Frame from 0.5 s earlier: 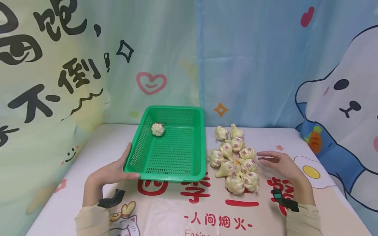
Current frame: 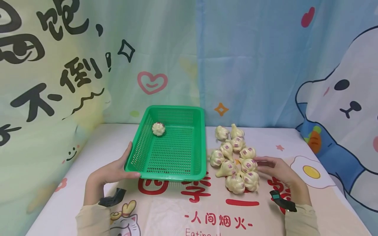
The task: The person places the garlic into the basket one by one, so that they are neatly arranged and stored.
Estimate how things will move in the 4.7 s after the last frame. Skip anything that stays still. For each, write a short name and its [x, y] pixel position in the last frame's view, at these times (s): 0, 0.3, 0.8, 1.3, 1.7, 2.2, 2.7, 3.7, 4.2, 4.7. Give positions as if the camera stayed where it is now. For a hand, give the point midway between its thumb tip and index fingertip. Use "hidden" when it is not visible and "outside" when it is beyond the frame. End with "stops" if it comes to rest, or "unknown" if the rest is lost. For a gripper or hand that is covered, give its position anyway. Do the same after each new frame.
white garlic bulb with purple streaks: [249, 165] [249, 165] [249, 166] [249, 166] [249, 166] [250, 164] [250, 160] [249, 151] [248, 149] [247, 148]
white garlic bulb with purple streaks: [247, 153] [247, 153] [252, 152] [260, 151] stops
right hand: [257, 162] [257, 162] [256, 163] [254, 162] [254, 162] [254, 160] [255, 155] [255, 148] [255, 147] [253, 145]

